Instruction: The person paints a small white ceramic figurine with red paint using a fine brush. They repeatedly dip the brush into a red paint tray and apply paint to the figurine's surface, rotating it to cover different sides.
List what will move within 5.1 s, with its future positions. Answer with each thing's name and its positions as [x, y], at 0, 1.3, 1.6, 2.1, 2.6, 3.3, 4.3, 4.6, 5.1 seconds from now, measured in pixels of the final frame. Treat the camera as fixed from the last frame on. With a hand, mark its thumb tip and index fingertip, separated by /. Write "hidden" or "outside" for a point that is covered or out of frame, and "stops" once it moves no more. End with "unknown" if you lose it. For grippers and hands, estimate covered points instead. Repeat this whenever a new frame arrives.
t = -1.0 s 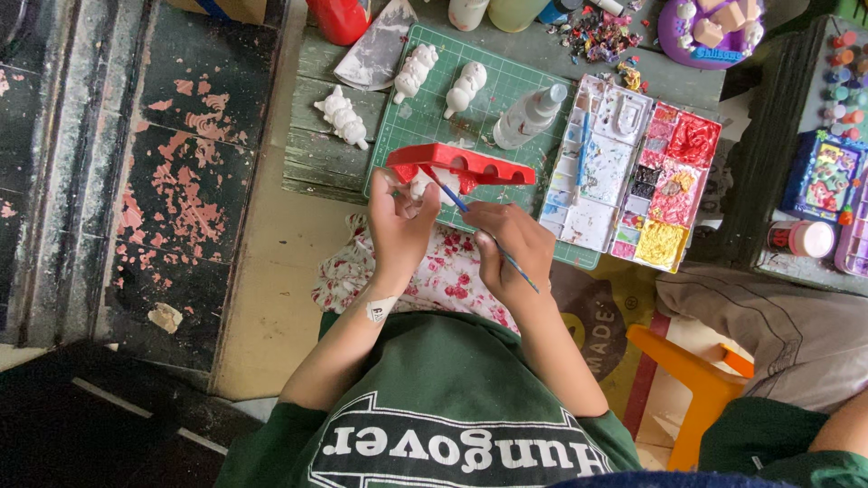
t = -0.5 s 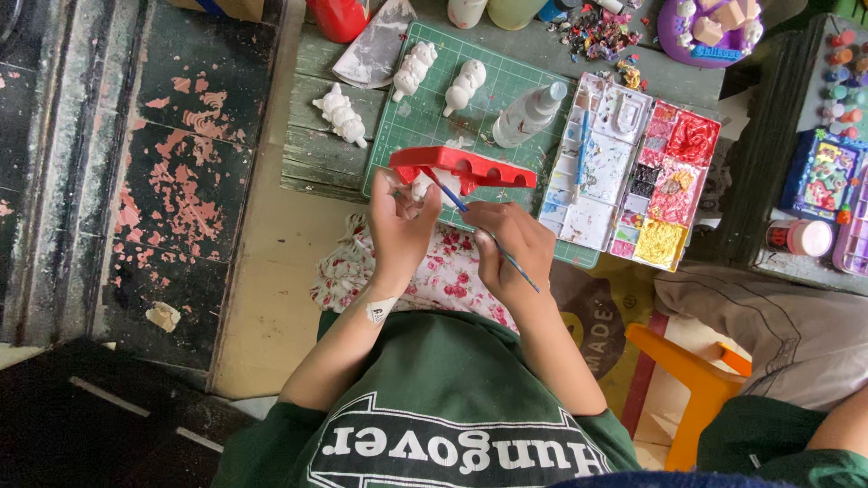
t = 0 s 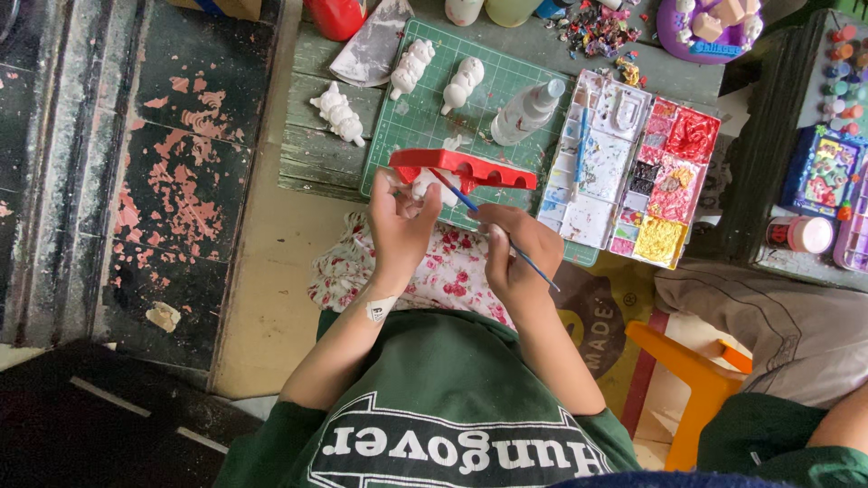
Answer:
red and white ceramic figurine: [452, 174] [448, 171] [426, 159] [400, 131] [424, 119] [424, 118] [433, 123] [422, 125] [396, 141]
blue paintbrush with red tip: [494, 228] [523, 250] [630, 123] [642, 181] [484, 180] [465, 149] [472, 147] [541, 176] [622, 124]
clear spray bottle: [525, 113] [525, 113] [525, 113] [562, 141] [405, 168] [398, 168] [405, 167] [451, 179] [532, 115]
left hand: [436, 186]/[418, 177] [431, 186]/[412, 175] [410, 177]/[391, 162] [389, 158]/[373, 146] [426, 153]/[396, 137] [416, 150]/[391, 140] [428, 157]/[399, 143] [413, 143]/[393, 136] [386, 163]/[369, 149]
right hand: [493, 221]/[484, 214] [546, 243]/[520, 240] [602, 148]/[592, 148] [518, 153]/[568, 153] [432, 217]/[430, 192] [430, 204]/[431, 184] [425, 201]/[422, 179] [437, 196]/[462, 167] [530, 122]/[571, 112]

